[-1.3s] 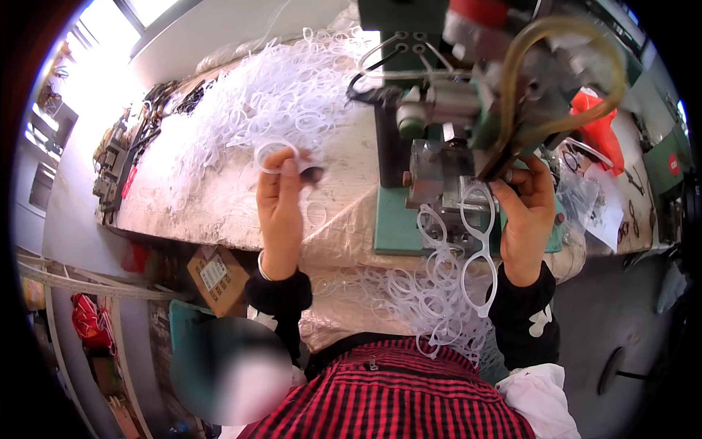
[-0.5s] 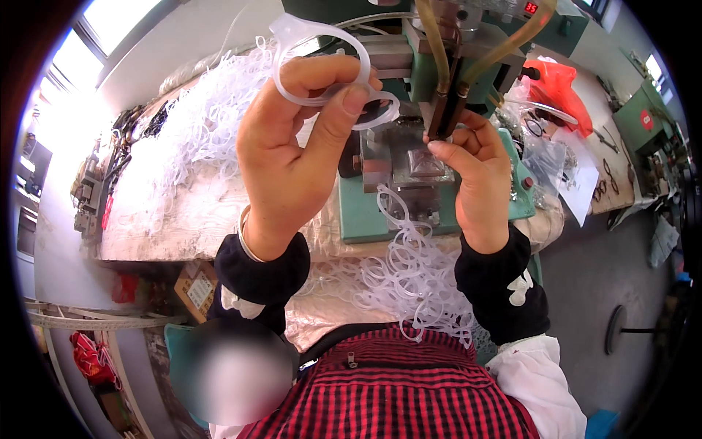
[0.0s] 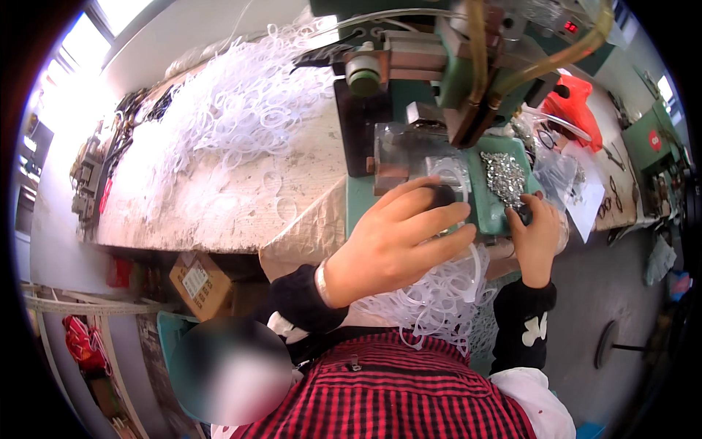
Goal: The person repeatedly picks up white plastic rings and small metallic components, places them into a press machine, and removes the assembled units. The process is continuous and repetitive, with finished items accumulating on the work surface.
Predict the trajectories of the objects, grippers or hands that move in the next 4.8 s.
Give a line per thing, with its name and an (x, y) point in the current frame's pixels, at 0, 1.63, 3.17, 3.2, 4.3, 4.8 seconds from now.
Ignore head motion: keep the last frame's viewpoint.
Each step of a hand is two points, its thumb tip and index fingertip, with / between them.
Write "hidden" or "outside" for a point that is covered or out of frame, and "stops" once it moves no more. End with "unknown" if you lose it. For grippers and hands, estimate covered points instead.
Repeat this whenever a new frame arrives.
translucent white eyeglass frame: hidden (269, 166) (459, 220) (459, 219) (437, 236) hidden
left hand: (439, 246)/(468, 234) (251, 152)/(259, 151) (439, 246)/(472, 233) (440, 248)/(470, 235) (280, 159)/(286, 154) (279, 161)/(317, 181)
right hand: (515, 208)/(521, 195) (508, 205)/(512, 195) (515, 170)/(518, 165) (515, 171)/(517, 165) (504, 201)/(506, 193) (454, 162)/(469, 129)

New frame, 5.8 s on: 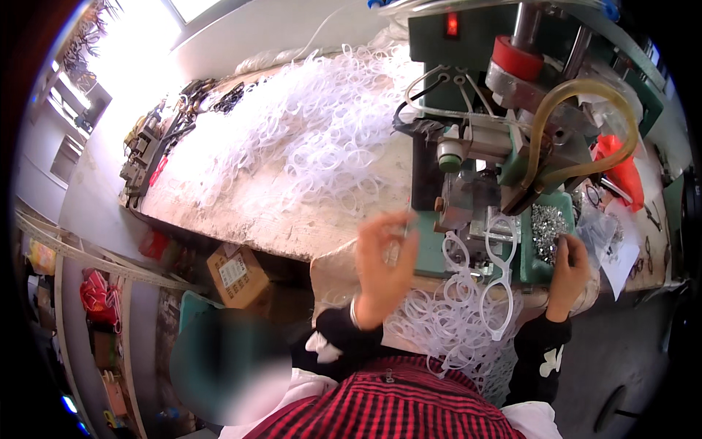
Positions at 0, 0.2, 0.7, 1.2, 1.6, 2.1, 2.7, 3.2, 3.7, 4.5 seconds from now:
translucent white eyeglass frame: hidden hidden hidden hidden (297, 189) (483, 261) (487, 275) (486, 275) (485, 274) (495, 258)
left hand: (422, 236)/(404, 213) (415, 176)/(381, 131) (326, 142)/(324, 137) (337, 161)/(331, 152) (322, 181)/(322, 172) (482, 285)/(508, 289) (416, 277)/(416, 245) (479, 302)/(484, 294) (483, 305)/(491, 307) (469, 290)/(507, 280)
right hand: (561, 240)/(562, 237) (550, 225)/(551, 220) (541, 226)/(543, 218) (513, 215)/(529, 188) (512, 224)/(526, 190) (552, 234)/(557, 232) (562, 239)/(564, 234) (560, 232)/(561, 225) (515, 213)/(526, 195) (548, 225)/(560, 199)

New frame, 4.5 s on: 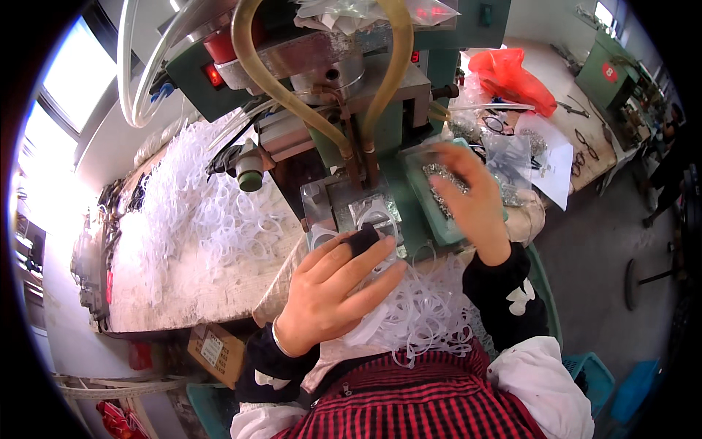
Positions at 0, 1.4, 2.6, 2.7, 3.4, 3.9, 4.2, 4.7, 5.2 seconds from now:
translucent white eyeglass frame: (380, 247) (395, 262) hidden hidden hidden hidden hidden hidden hidden
translucent white eyeglass frame: hidden (347, 303) (238, 316) (230, 279) (234, 199) (254, 202) (386, 246) (388, 263) (388, 263)
left hand: (372, 286)/(399, 264) (355, 297)/(353, 278) (241, 300)/(261, 241) (237, 272)/(247, 210) (203, 220)/(212, 166) (242, 239)/(254, 205) (377, 281)/(404, 266) (341, 316)/(338, 304) (243, 209)/(250, 203)
right hand: (439, 183)/(440, 152) (465, 216)/(459, 205) (381, 205)/(391, 161) (378, 201)/(386, 159) (372, 196)/(390, 179) (377, 209)/(388, 174) (476, 182)/(480, 163) (451, 182)/(455, 177) (458, 194)/(458, 186)

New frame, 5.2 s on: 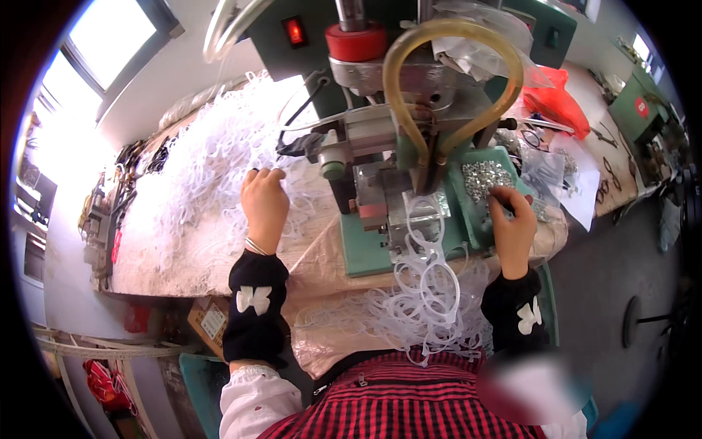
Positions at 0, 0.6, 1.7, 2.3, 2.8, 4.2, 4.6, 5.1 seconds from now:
translucent white eyeglass frame: hidden (287, 223) (432, 254) (434, 257) (434, 257) hidden hidden hidden
translucent white eyeglass frame: hidden hidden hidden hidden (285, 205) (437, 256) stops
left hand: (276, 184)/(284, 178) (274, 198)/(285, 204) (437, 239)/(451, 265) (299, 189)/(304, 184) (266, 184)/(278, 186) (427, 269)/(445, 296) (229, 177)/(229, 169) (251, 184)/(248, 167)
right hand: (496, 201)/(497, 193) (443, 192)/(450, 163) (497, 226)/(498, 220) (498, 208)/(497, 199) (485, 217)/(488, 205) (498, 215)/(503, 211) (497, 197)/(498, 189) (513, 232)/(515, 224)

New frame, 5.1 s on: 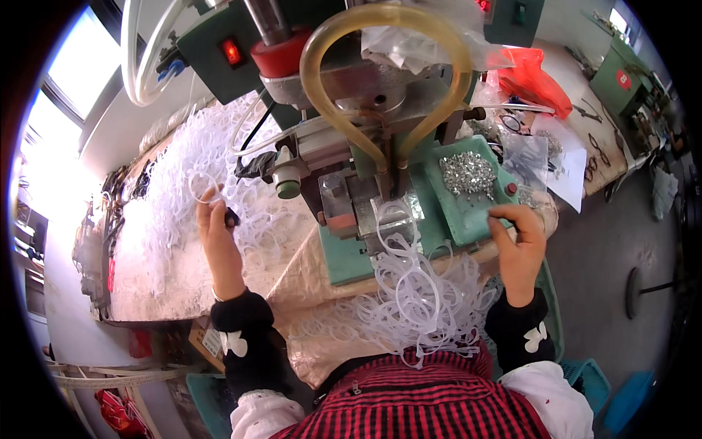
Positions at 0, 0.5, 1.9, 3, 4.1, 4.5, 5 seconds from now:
translucent white eyeglass frame: (206, 191) (255, 236) (423, 252) hidden hidden hidden hidden
translucent white eyeglass frame: hidden hidden hidden (229, 211) (416, 261) (407, 264) (407, 264)
left hand: (223, 206)/(219, 190) (254, 239)/(254, 225) (187, 257)/(179, 253) (220, 195)/(249, 183) (399, 276)/(426, 261) (262, 246)/(260, 240) (238, 219)/(237, 215)
right hand: (492, 222)/(494, 213) (401, 196)/(410, 159) (473, 189)/(473, 180) (392, 193)/(401, 152) (475, 172)/(476, 166) (478, 187)/(478, 179) (516, 217)/(517, 210)

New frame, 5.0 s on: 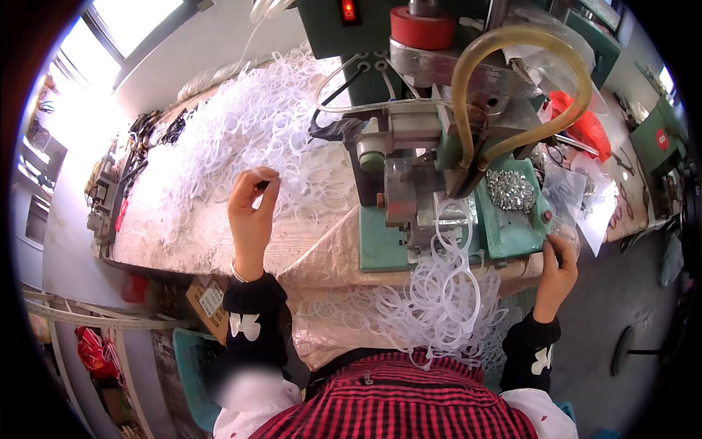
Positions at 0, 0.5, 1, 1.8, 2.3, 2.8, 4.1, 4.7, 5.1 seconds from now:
translucent white eyeglass frame: hidden (292, 193) (404, 273) (453, 263) (453, 263) (453, 263) hidden hidden hidden
translucent white eyeglass frame: hidden hidden hidden hidden hidden (295, 202) (453, 260) stops
left hand: (279, 185)/(279, 180) (289, 197)/(291, 194) (396, 273)/(410, 259) (286, 293)/(263, 284) (302, 232)/(312, 222) (296, 207)/(302, 207) (387, 306)/(390, 283) (309, 193)/(299, 197) (310, 196)/(308, 200)
right hand: (545, 243)/(547, 237) (462, 193)/(472, 167) (471, 210)/(484, 165) (515, 203)/(517, 197) (525, 211)/(526, 206) (468, 195)/(471, 177) (507, 195)/(511, 192) (532, 226)/(534, 219) (479, 198)/(486, 174)

